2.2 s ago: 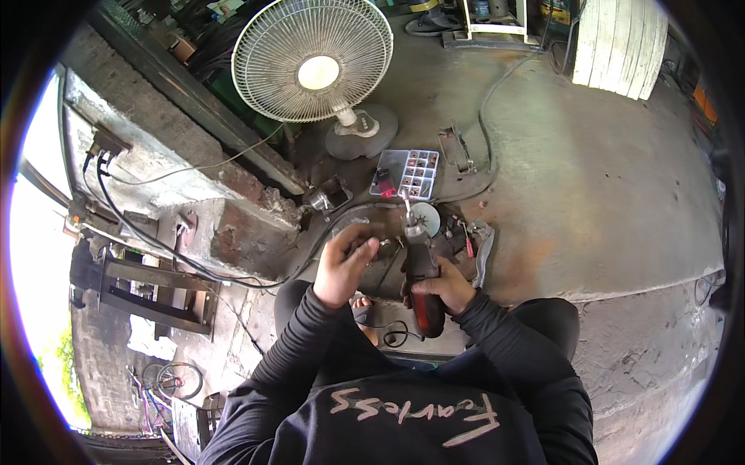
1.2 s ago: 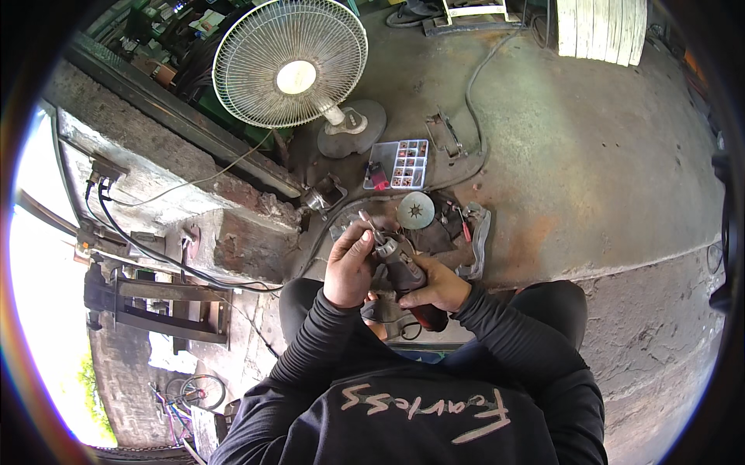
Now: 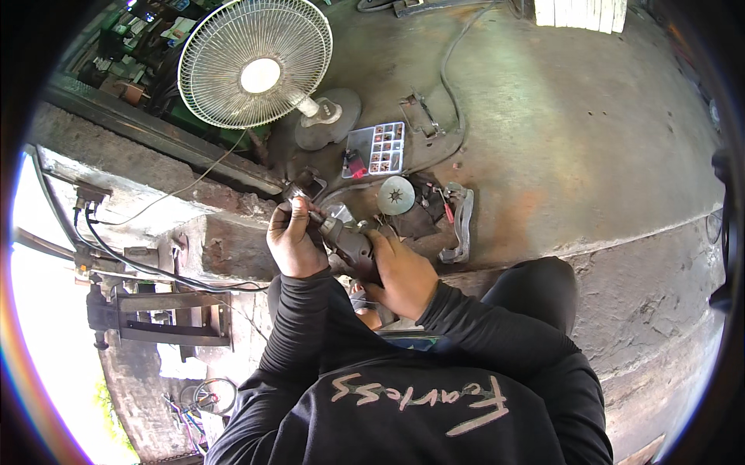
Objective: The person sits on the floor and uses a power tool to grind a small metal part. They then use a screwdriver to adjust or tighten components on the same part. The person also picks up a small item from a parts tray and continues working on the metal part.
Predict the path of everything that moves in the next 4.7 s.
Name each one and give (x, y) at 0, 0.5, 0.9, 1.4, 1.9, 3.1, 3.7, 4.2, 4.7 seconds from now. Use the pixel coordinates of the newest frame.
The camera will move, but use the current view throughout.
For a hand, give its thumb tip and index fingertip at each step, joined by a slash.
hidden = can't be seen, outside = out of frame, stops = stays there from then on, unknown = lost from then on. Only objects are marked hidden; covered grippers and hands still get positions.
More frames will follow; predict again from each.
red and grey rotary grinder: (355, 250) (370, 251) (367, 256) (354, 259) (379, 243) (415, 287) (415, 281) (425, 287) (419, 284)
small metal sleeve part: (298, 200) (315, 206) (307, 212) (296, 213) hidden (426, 237) (421, 226) (427, 230) (434, 235)
left hand: (292, 198)/(302, 202) (305, 208)/(322, 195) (310, 212)/(321, 211) (297, 209)/(309, 213) (344, 200)/(346, 209) (429, 298)/(416, 290) (432, 291)/(421, 283) (437, 303)/(427, 287) (434, 297)/(424, 285)
right hand: (367, 286)/(371, 233) (369, 280)/(379, 234) (372, 284)/(375, 238) (365, 290)/(368, 240) (398, 266)/(388, 229) (413, 248)/(429, 249) (422, 230)/(424, 231) (462, 161)/(459, 166) (432, 227)/(436, 229)

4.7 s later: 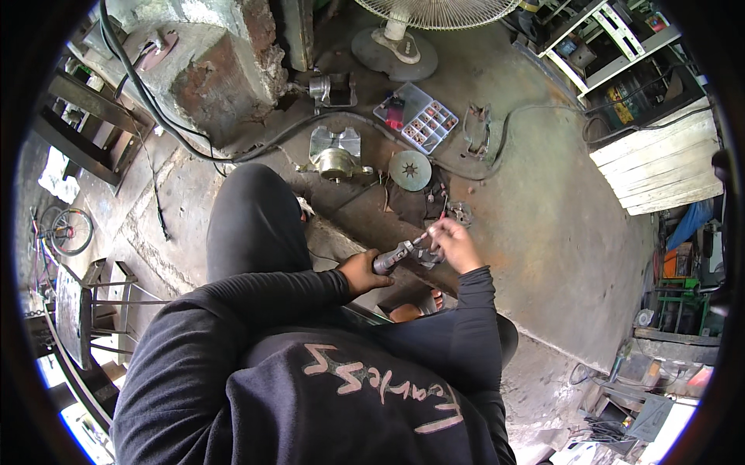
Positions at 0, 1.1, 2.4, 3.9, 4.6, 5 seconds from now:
red and grey rotary grinder: (384, 263) (386, 271) (370, 254) (398, 218) stops
small metal sleeve part: (428, 232) (455, 220) (449, 196) (387, 233) (366, 221) (369, 207)
left hand: (392, 283)/(382, 264) (389, 292)/(378, 274) (380, 270)/(367, 258) (380, 254)/(382, 237) (363, 221)/(371, 219) (369, 205)/(374, 202)
right hand: (434, 226)/(432, 229) (450, 223)/(454, 218) (447, 204)/(448, 194) (383, 238)/(384, 230) (420, 218)/(432, 217) (427, 215)/(434, 212)

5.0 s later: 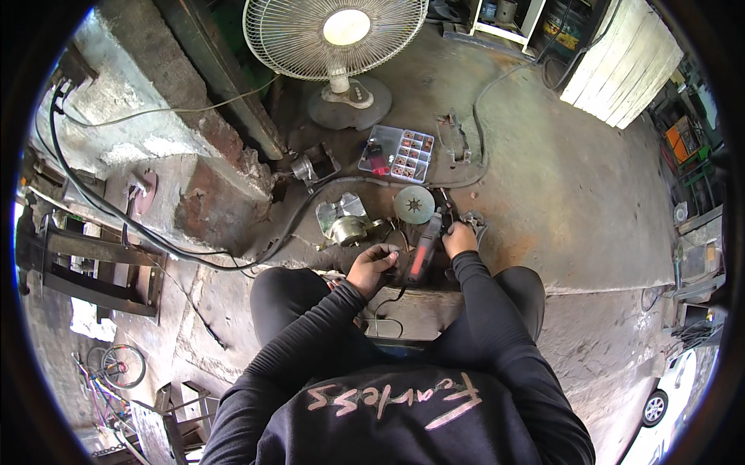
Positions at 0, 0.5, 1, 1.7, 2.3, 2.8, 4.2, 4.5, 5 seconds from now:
red-handled screwdriver: (455, 228) (437, 251) (429, 262) (429, 266) (430, 268) (425, 277) (412, 273) (406, 273) (399, 274)
small metal sleeve part: (393, 256) (399, 256) (394, 264) (395, 267) (396, 268) (393, 267) (380, 261) (376, 258) (367, 257)
left hand: (392, 254)/(396, 250) (396, 257)/(403, 254) (392, 263)/(399, 259) (395, 267)/(400, 263) (395, 268)/(403, 264) (394, 268)/(400, 265) (380, 262)/(384, 259) (375, 258)/(379, 252) (364, 256)/(372, 247)
right hand: (446, 235)/(451, 229) (444, 247)/(442, 244) (435, 257)/(434, 252) (434, 260)/(435, 254) (436, 260)/(436, 254) (426, 272)/(432, 269) (412, 266)/(413, 281) (408, 268)/(407, 280) (404, 274)/(409, 280)

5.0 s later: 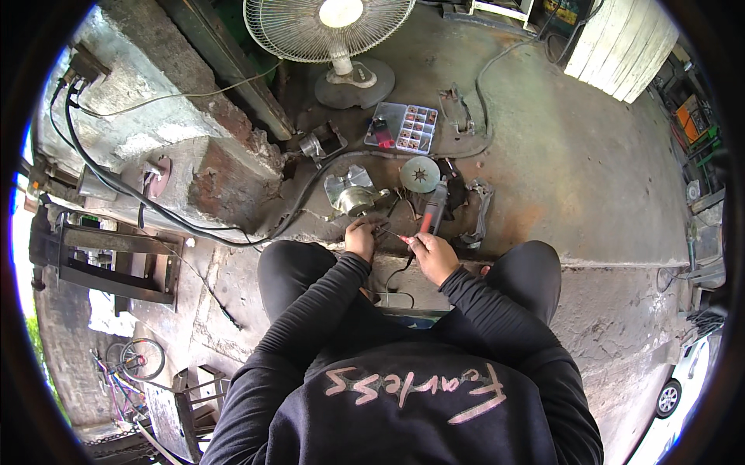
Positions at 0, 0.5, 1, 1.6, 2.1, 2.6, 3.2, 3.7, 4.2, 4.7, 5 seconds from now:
right hand: (410, 239)/(415, 247) (410, 238)/(415, 245) (410, 237)/(416, 244) (411, 238)/(417, 244) (413, 238)/(418, 245) (408, 240)/(414, 249) (403, 245)/(403, 259) (400, 250)/(408, 255) (403, 259)/(411, 257) (403, 258)/(410, 256) (399, 247)/(404, 254)

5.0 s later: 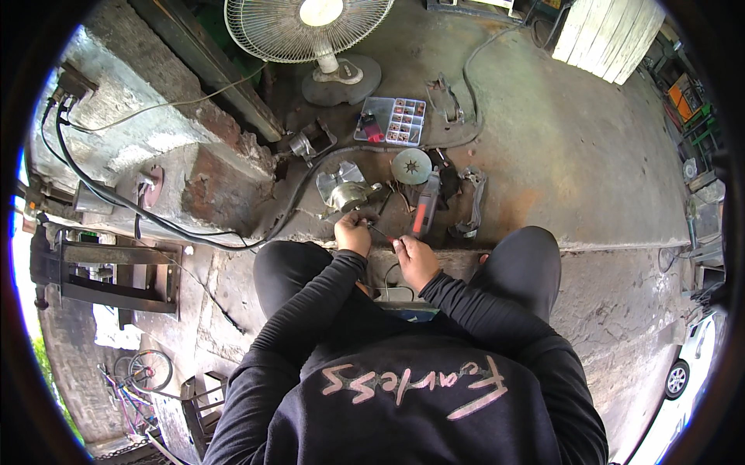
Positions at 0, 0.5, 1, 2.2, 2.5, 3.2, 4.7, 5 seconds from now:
left hand: (363, 221)/(372, 217) (361, 216)/(369, 213) (357, 213)/(366, 210) (351, 210)/(360, 207) (352, 210)/(361, 207) (355, 212)/(363, 206) (365, 218)/(373, 210) (369, 220)/(377, 212)

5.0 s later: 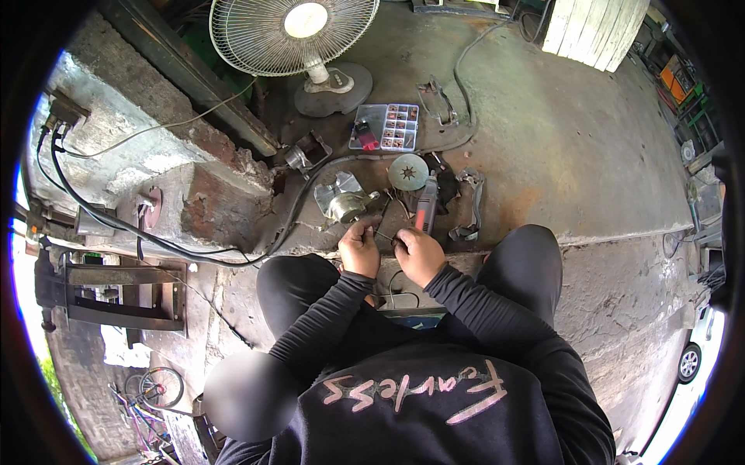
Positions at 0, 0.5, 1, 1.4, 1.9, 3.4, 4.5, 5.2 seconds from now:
red-handled screwdriver: (396, 241) (396, 242) (397, 242) (408, 235) (404, 236) (409, 232) (415, 217) (412, 222)
small metal sleeve part: (371, 229) (375, 232) (379, 233) (375, 231) hidden hidden (394, 223) (391, 223)
left hand: (368, 230)/(376, 222) (371, 229)/(378, 221) (375, 232)/(382, 222) (373, 228)/(380, 218) (370, 218)/(391, 222) (393, 244)/(393, 239) (389, 227)/(391, 225) (386, 228)/(388, 223)
right hand: (396, 248)/(401, 240) (397, 243)/(403, 241) (396, 245)/(403, 240) (395, 247)/(400, 231) (398, 245)/(401, 231) (408, 244)/(407, 231) (417, 223)/(415, 215) (418, 226)/(412, 219)

